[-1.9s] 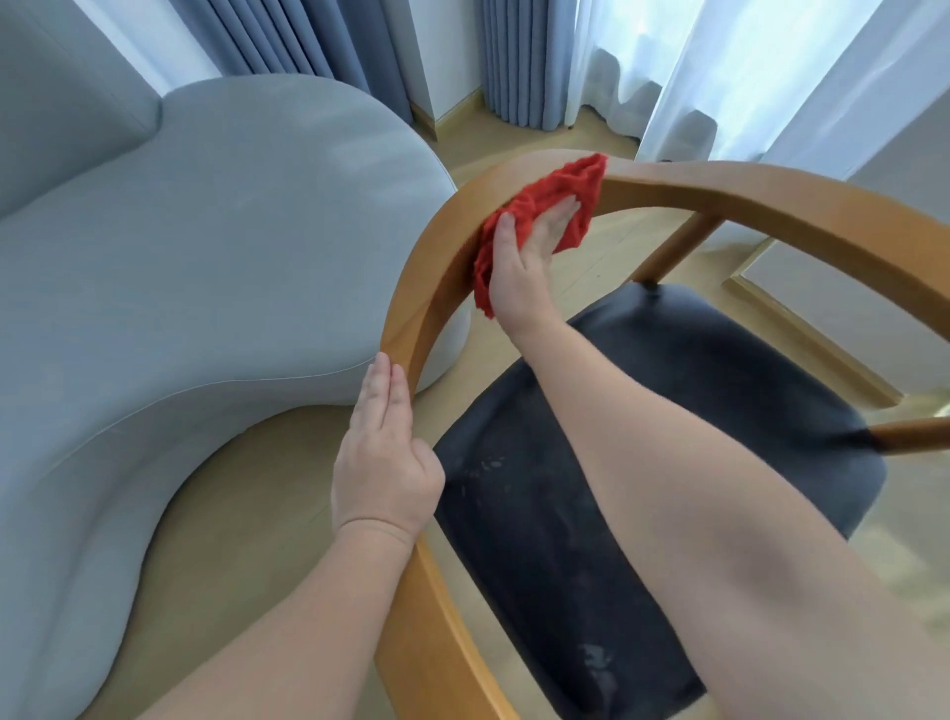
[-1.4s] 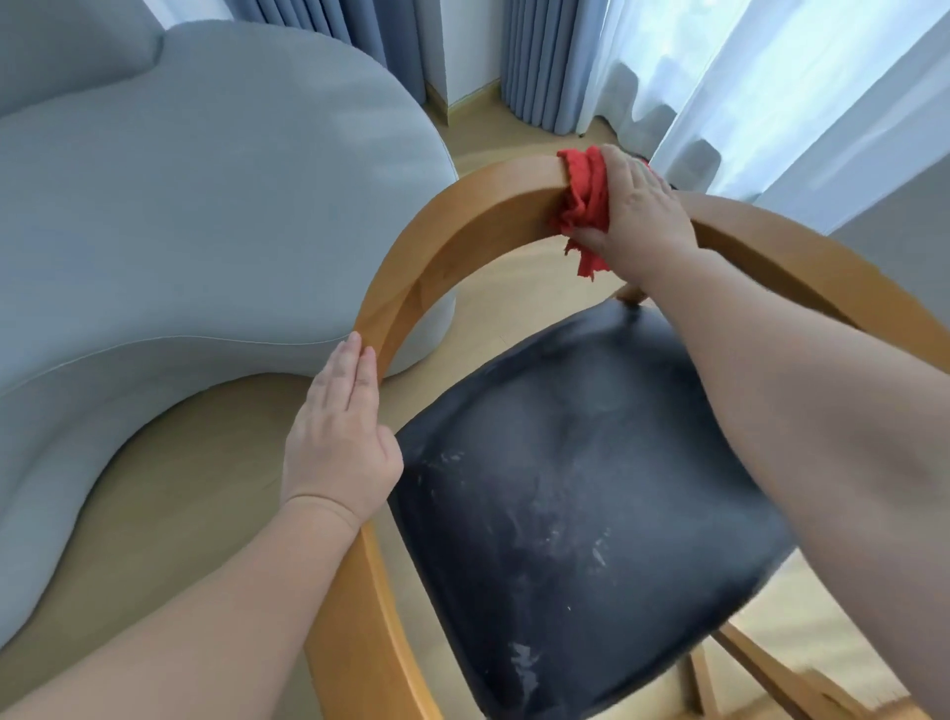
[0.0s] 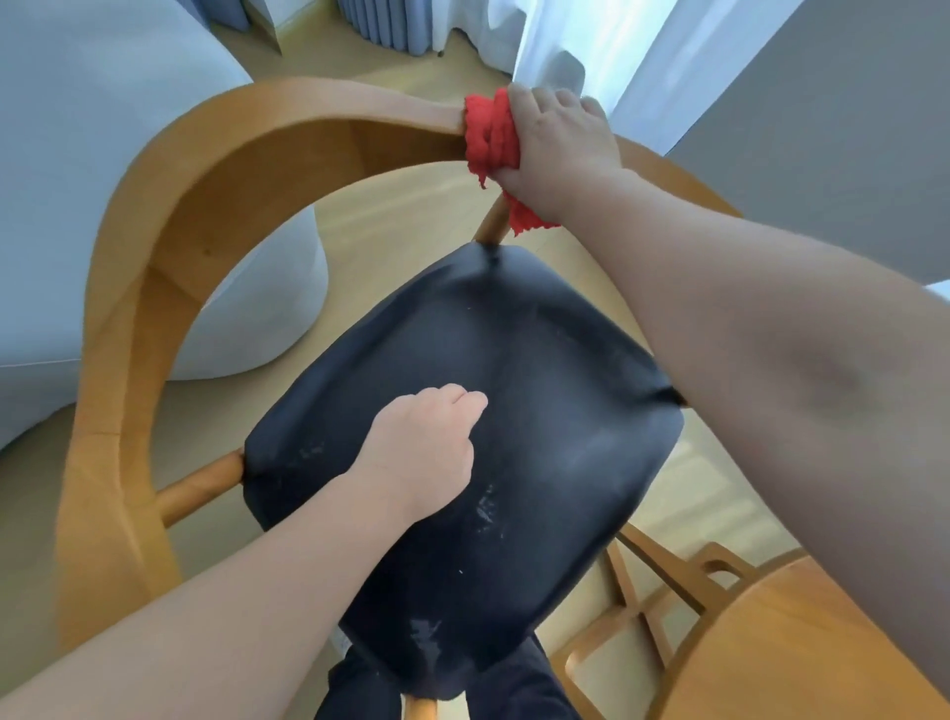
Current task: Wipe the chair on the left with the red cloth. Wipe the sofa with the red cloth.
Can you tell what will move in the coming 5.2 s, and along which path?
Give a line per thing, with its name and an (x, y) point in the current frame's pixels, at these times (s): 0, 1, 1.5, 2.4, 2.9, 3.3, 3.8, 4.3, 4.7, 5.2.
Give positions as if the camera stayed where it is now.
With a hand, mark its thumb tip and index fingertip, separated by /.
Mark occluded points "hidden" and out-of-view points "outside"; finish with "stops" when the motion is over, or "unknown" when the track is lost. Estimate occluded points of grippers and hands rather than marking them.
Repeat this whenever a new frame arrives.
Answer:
red cloth: (502, 151) (667, 218) (723, 267) (793, 357) (896, 506) hidden hidden hidden hidden hidden
left hand: (446, 445)/(464, 427) (520, 441)/(536, 426) (567, 455)/(589, 435) (590, 472)/(614, 450) (712, 486)/(771, 414) unknown
right hand: (485, 161)/(513, 85) (651, 255)/(718, 174) (698, 298)/(786, 227) (757, 378)/(859, 349) (853, 498)/(899, 494) unknown

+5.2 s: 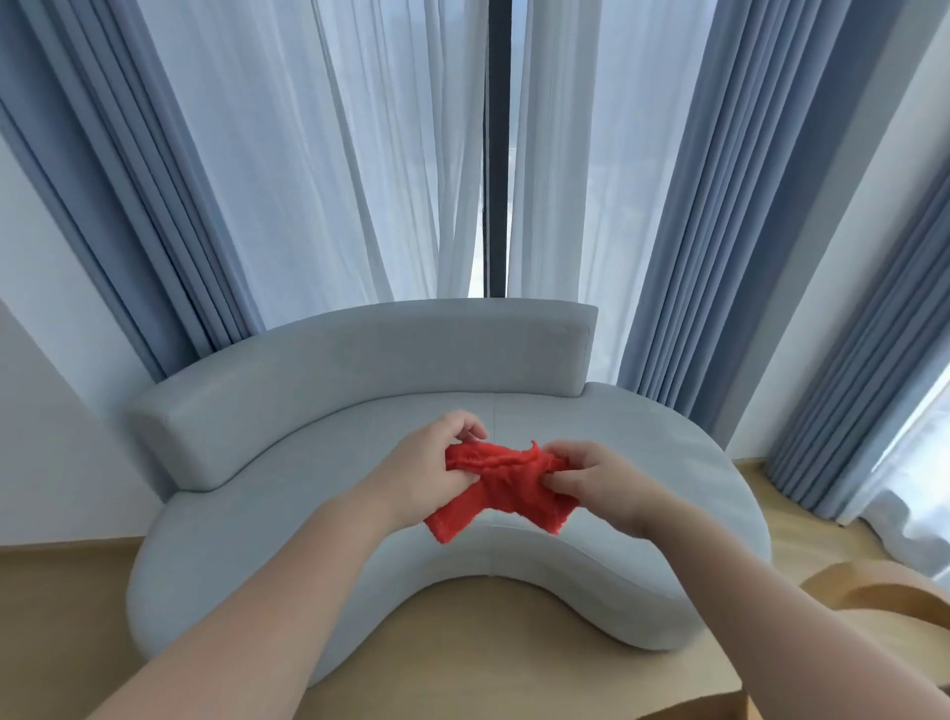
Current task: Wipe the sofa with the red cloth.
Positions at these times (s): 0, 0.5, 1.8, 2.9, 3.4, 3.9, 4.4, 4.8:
red cloth: (500, 482) (572, 437) (640, 391) (698, 520) (704, 530) (726, 527) (712, 537) (668, 554)
left hand: (480, 468)/(488, 442) (566, 418)/(579, 392) (626, 384)/(631, 376) (660, 496)/(668, 500) (656, 503)/(663, 496) (646, 500)/(654, 493) (634, 503)/(642, 499) (622, 500)/(632, 497)
right hand: (546, 484)/(522, 479) (584, 435)/(576, 427) (670, 402)/(654, 397) (715, 538)/(708, 534) (673, 518)/(698, 521) (700, 512)/(728, 510) (692, 535)/(701, 535) (642, 553)/(656, 544)

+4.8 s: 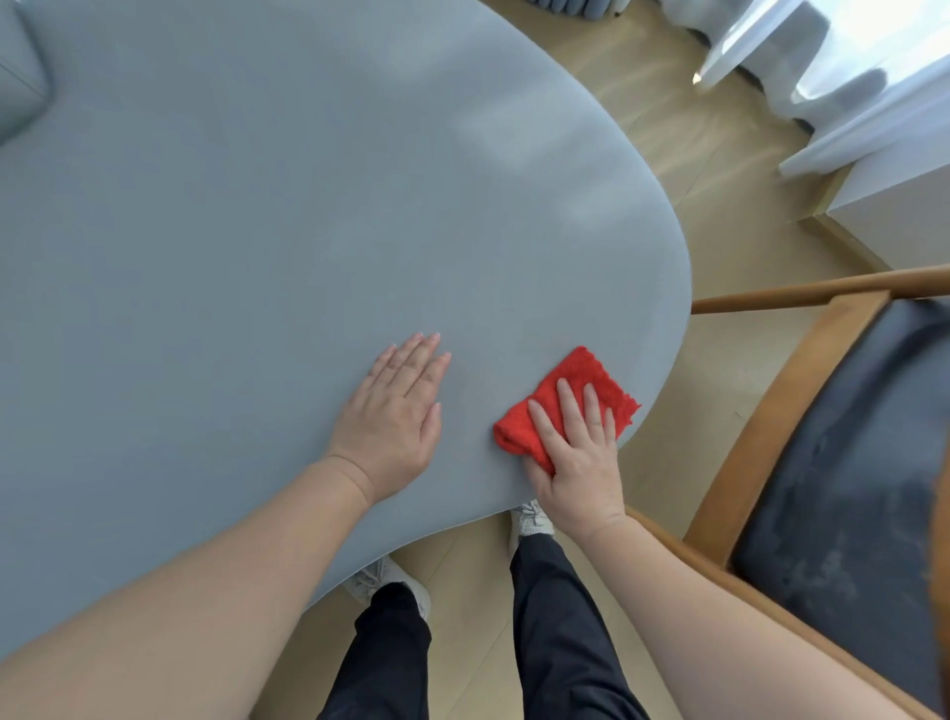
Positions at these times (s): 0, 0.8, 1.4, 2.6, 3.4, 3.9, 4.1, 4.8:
red cloth: (566, 410) (612, 315) (581, 149) (458, 274) (464, 66) (415, 284) (409, 290) (367, 152)
left hand: (432, 399)/(436, 352) (425, 344)/(429, 300) (393, 327)/(390, 289) (323, 330)/(318, 291) (313, 305)/(305, 268) (307, 357)/(299, 317) (298, 368)/(291, 327) (276, 297)/(264, 264)
right hand: (527, 448)/(531, 398) (580, 322)/(575, 293) (557, 161)/(563, 122) (461, 284)/(433, 287) (481, 114)/(443, 68) (438, 333)/(395, 308) (406, 353)/(390, 326) (394, 171)/(367, 174)

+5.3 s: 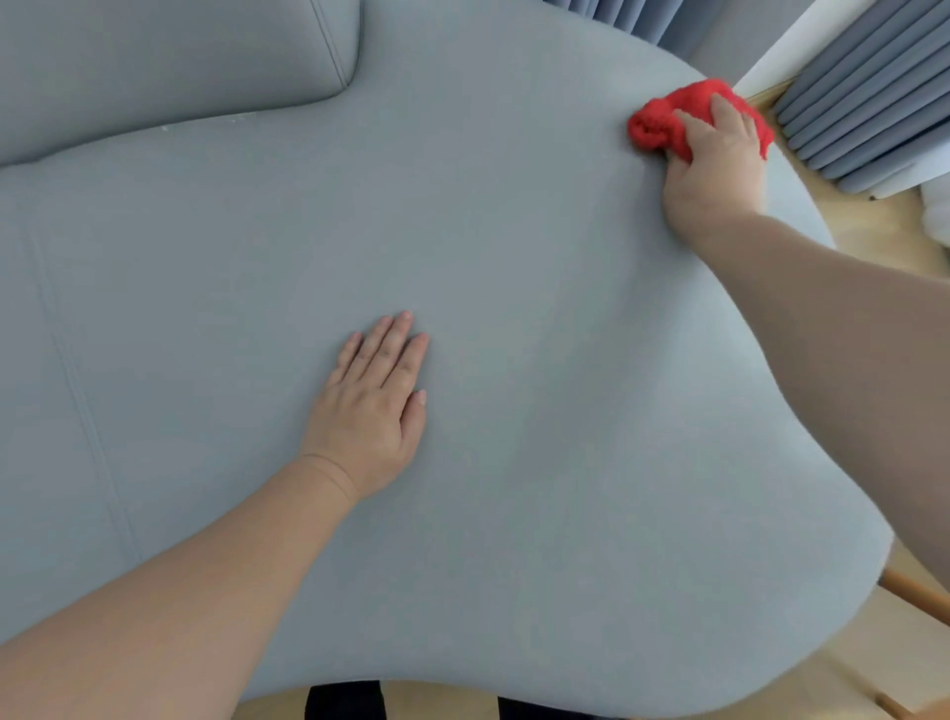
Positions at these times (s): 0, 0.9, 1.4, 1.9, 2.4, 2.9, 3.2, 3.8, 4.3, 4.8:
red cloth: (696, 123) (497, 351) (605, 82) (579, 74) (492, 20) outside (398, 51) (454, 185) (433, 371) (414, 572)
left hand: (418, 386)/(413, 335) (371, 305)/(358, 257) (368, 305)/(363, 249) (368, 309)/(364, 251) (367, 309)/(363, 251) (366, 309)/(364, 247) (366, 309)/(362, 247) (357, 314)/(347, 250) (291, 492)/(281, 428) (310, 553)/(304, 486)
right hand: (676, 149)/(672, 114) (516, 369)/(488, 366) (612, 120)/(586, 84) (574, 127)/(557, 87) (484, 58)/(469, 41) (386, 20)/(359, 14) (396, 110)/(377, 94) (436, 230)/(428, 191) (418, 421)/(408, 379) (411, 633)/(388, 584)

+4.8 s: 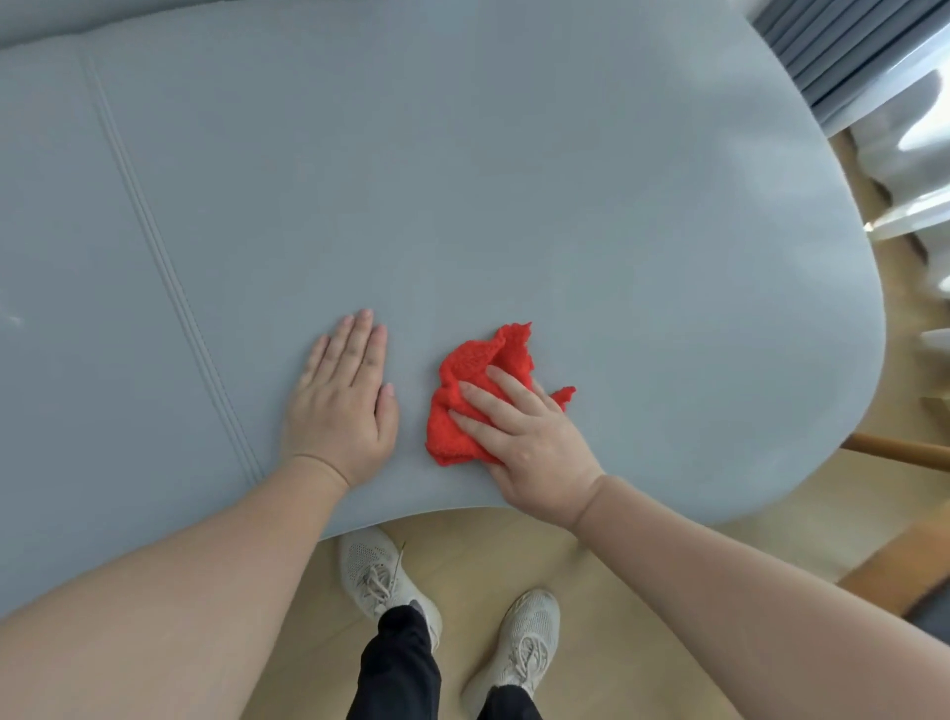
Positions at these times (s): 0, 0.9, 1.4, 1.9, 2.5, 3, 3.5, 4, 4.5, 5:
red cloth: (484, 395) (501, 416) (559, 452) (668, 463) (387, 374) (381, 210) (383, 57) (328, 2) (301, 201) outside
left hand: (387, 381)/(372, 329) (385, 384)/(373, 324) (407, 417)/(395, 353) (364, 462)/(357, 402) (221, 374)/(191, 311) (228, 381)/(203, 324) stops
right hand: (489, 444)/(458, 414) (504, 464)/(474, 428) (572, 503)/(537, 459) (651, 510)/(642, 453) (393, 417)/(364, 379) (385, 243)/(368, 207) (387, 89)/(367, 52) (318, 14)/outside (317, 232)/(283, 215) (303, 19)/(279, 2)

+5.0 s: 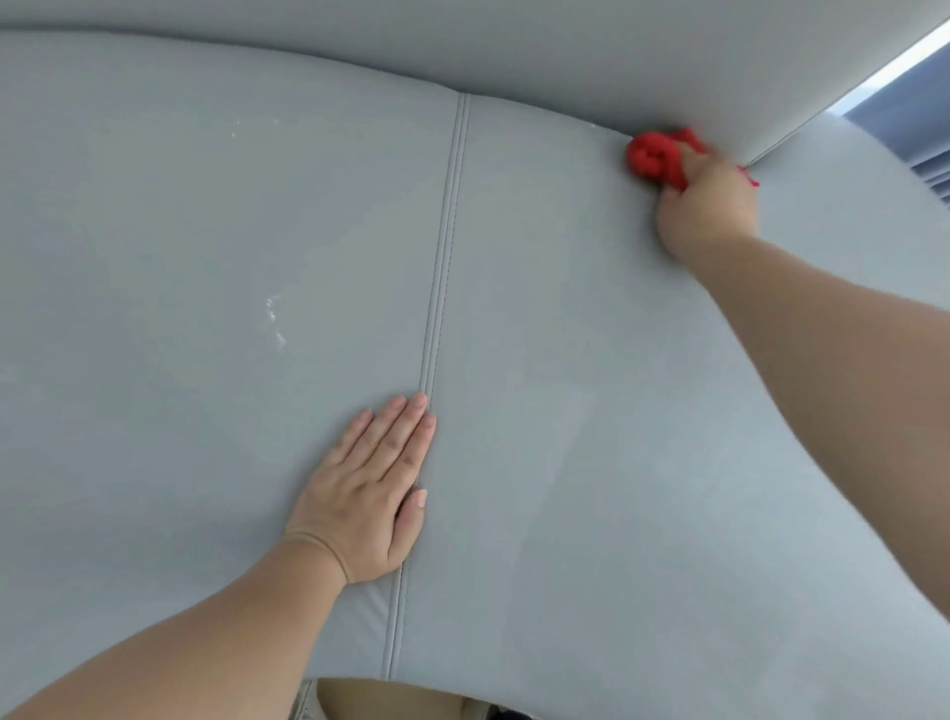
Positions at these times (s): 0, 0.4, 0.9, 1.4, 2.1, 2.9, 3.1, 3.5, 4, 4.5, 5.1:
red cloth: (675, 159) (541, 101) (573, 121) (523, 296) (519, 471) (424, 582) (415, 509) (419, 336) (447, 188) (431, 79) (327, 176)
left hand: (416, 482)/(423, 407) (416, 484)/(425, 408) (416, 481)/(425, 406) (418, 482)/(422, 407) (419, 484)/(423, 408) (218, 517)/(213, 449) (221, 514)/(218, 441) (221, 510)/(224, 442) stops
right hand: (667, 184)/(645, 149) (524, 97)/(530, 105) (569, 130)/(552, 118) (530, 339)/(499, 303) (518, 523)/(490, 470) (426, 626)/(391, 585) (425, 544)/(387, 509) (425, 373)/(398, 333) (454, 228)/(431, 182) (430, 93)/(432, 76) (323, 223)/(314, 172)

